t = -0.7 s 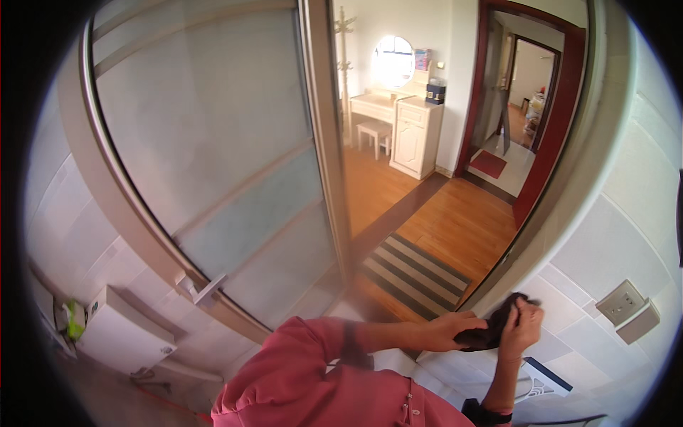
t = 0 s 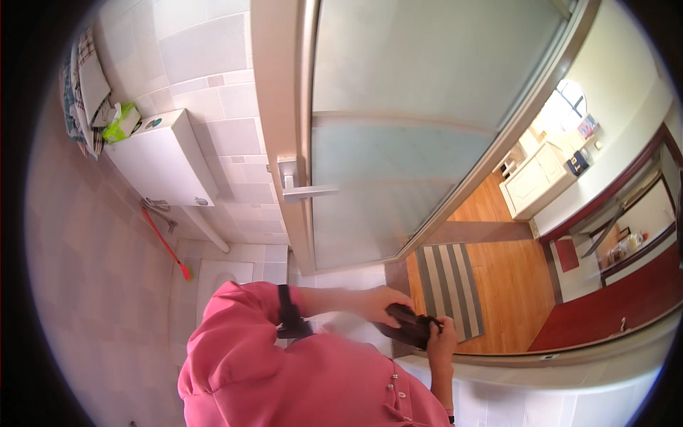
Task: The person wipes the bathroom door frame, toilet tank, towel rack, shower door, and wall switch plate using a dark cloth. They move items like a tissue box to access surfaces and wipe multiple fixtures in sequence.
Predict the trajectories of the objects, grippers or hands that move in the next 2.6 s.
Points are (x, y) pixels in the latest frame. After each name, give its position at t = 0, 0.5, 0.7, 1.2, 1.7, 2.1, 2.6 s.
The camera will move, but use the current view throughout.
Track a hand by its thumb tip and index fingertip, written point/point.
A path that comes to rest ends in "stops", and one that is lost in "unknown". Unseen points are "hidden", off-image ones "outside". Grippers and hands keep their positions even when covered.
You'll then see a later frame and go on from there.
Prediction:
dark brown cloth: (411, 326) (375, 327) (358, 327) (286, 286) (294, 256) (320, 247) (297, 248)
left hand: (395, 326)/(411, 311) (355, 338)/(365, 320) (345, 344)/(349, 325) (275, 289)/(277, 270) (291, 260)/(293, 240) (312, 261)/(313, 238) (279, 248)/(283, 230)
right hand: (433, 323)/(438, 320) (392, 318)/(395, 308) (380, 310)/(380, 299) (320, 225)/(318, 227) (330, 158)/(335, 123) (339, 207)/(335, 181) (316, 218)/(306, 195)

